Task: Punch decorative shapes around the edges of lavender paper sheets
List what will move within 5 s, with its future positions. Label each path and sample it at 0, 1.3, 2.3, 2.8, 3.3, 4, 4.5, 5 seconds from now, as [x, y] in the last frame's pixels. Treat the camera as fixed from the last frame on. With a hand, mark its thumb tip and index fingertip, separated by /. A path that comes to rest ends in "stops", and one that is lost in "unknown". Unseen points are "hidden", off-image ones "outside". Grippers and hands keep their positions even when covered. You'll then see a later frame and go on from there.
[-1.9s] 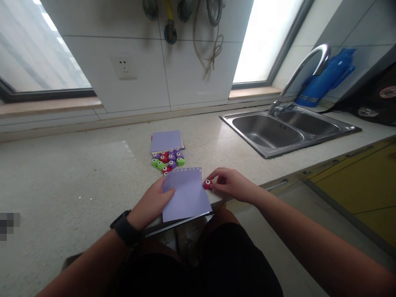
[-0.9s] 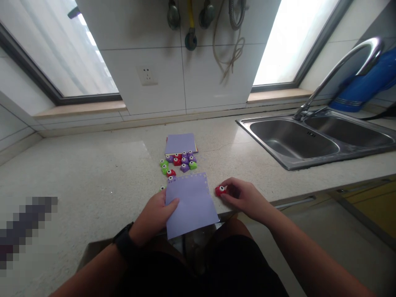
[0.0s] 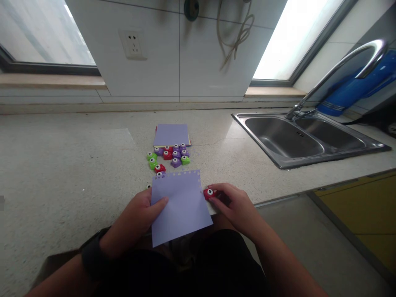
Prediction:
left hand: [172, 197]/[170, 198] [174, 197]/[174, 195] [174, 197]/[171, 201] [172, 199]/[174, 205] [171, 199]/[172, 209] [172, 197]/[174, 206] [173, 200]/[172, 209] unknown
right hand: [210, 198]/[206, 191] [208, 201]/[204, 195] [217, 197]/[224, 209] [201, 192]/[223, 209] [200, 193]/[222, 210] [201, 195]/[216, 214] [201, 198]/[214, 212] [201, 199]/[214, 213]

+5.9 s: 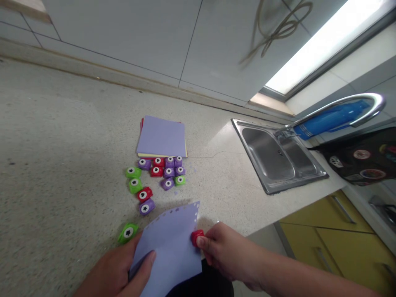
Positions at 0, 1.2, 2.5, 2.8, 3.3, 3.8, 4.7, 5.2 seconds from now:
lavender paper sheet with punched edges: [168, 248] [165, 253] [160, 244] [154, 254] [39, 285] [61, 272] [65, 261] [65, 267]
red craft punch: [197, 238] [196, 233] [200, 229] [203, 225] [198, 217] [197, 210] [197, 208] [190, 196]
left hand: [152, 249]/[158, 241] [152, 248]/[154, 243] [146, 247]/[147, 225] [142, 267]/[139, 235] outside/[22, 288] outside/[43, 265] [29, 295]/[45, 257] [28, 293]/[42, 262]
right hand: [197, 235]/[207, 262] [196, 231]/[206, 257] [204, 238]/[196, 229] [204, 233]/[202, 227] [202, 222]/[199, 222] [201, 214]/[201, 214] [201, 215]/[200, 213] [192, 201]/[193, 196]

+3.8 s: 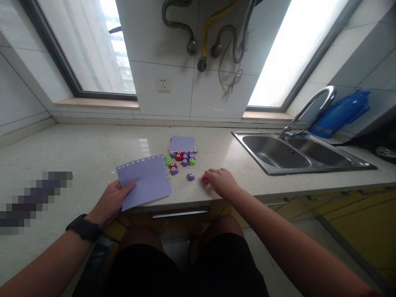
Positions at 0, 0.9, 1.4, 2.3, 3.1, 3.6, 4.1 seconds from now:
lavender paper sheet with punched edges: [145, 181] [144, 182] [144, 184] [144, 186] [148, 190] [148, 192] [160, 180]
red craft punch: [205, 179] [205, 177] [199, 170] [192, 167] stops
purple craft punch: [191, 177] [191, 177] [191, 177] [191, 176] [192, 179] [197, 177] [205, 168]
left hand: [138, 182]/[139, 179] [137, 184]/[138, 182] [136, 185]/[137, 182] [137, 185]/[138, 183] [142, 186]/[141, 187] [143, 187]/[141, 188] [154, 175]/[153, 176]
right hand: [208, 180]/[208, 181] [207, 180]/[207, 181] [201, 172]/[202, 171] [191, 178]/[191, 173] [192, 183]/[193, 176] [196, 181]/[195, 176] [203, 169]/[202, 166]

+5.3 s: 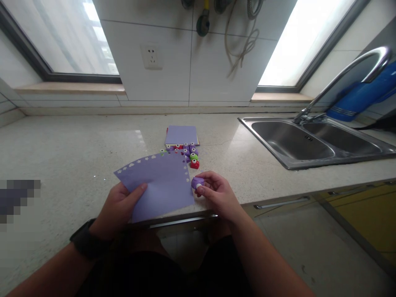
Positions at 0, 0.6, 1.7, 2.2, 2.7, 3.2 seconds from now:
left hand: [149, 182]/[148, 182] [149, 182]/[146, 184] [147, 183]/[146, 183] [149, 182]/[148, 180] [155, 186]/[155, 176] [157, 188]/[157, 176]
right hand: [196, 189]/[197, 179] [196, 189]/[196, 180] [189, 196]/[191, 185] [194, 186]/[194, 180] [194, 176]/[194, 182] [195, 175]/[196, 179]

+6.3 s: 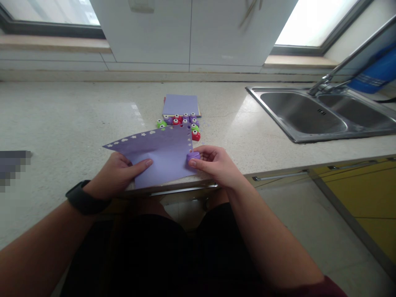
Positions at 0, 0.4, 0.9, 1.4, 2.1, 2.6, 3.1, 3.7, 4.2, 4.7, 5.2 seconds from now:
lavender paper sheet with punched edges: [157, 158] [158, 153] [158, 158] [158, 168] [158, 169] [158, 169] [154, 152] [145, 145] [130, 135] [129, 136] [123, 132]
purple craft punch: [194, 158] [195, 160] [197, 166] [195, 171] [196, 171] [195, 168] [202, 153] [206, 140] [192, 142] [187, 140] [186, 140]
left hand: [156, 165]/[149, 167] [156, 164]/[156, 152] [156, 167]/[150, 169] [155, 167]/[157, 164] [155, 165]/[157, 164] [153, 164]/[157, 162] [152, 158]/[150, 151] [143, 148]/[142, 138] [128, 139]/[125, 130] [126, 138]/[125, 128] [123, 137]/[122, 126]
right hand: [187, 163]/[188, 156] [187, 166]/[191, 159] [189, 176]/[194, 165] [187, 181]/[194, 171] [188, 180]/[194, 170] [188, 179]/[191, 167] [199, 156]/[200, 143] [200, 145]/[202, 139] [189, 146]/[188, 140] [187, 144]/[188, 136] [181, 154]/[172, 141]

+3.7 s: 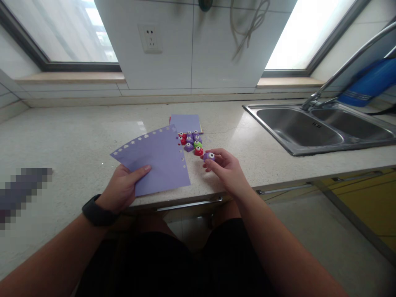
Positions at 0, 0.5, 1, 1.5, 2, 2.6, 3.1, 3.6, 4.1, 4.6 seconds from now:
lavender paper sheet with punched edges: [155, 162] [141, 153] [140, 154] [135, 151] [136, 149] [139, 152] [142, 155] [148, 156] [149, 152] [151, 154]
purple craft punch: [209, 157] [196, 158] [191, 156] stops
green craft punch: [169, 168] [169, 168] [169, 168] [169, 168] [167, 170] [180, 177] [183, 174] [188, 161] [200, 150] [200, 150]
left hand: [153, 165]/[151, 155] [139, 157]/[137, 149] [138, 156]/[137, 147] [135, 155]/[134, 145] [134, 154]/[134, 145] [137, 155]/[135, 144] [138, 156]/[137, 147] [140, 159]/[140, 148] [142, 159]/[140, 147] [144, 159]/[141, 149]
right hand: [204, 161]/[205, 155] [193, 161]/[192, 156] [192, 160]/[191, 152] [186, 169]/[178, 158] [178, 181]/[164, 167] [189, 181]/[171, 174] [183, 178]/[176, 171] [187, 165]/[186, 162] [196, 154]/[198, 146] [199, 154]/[199, 145]

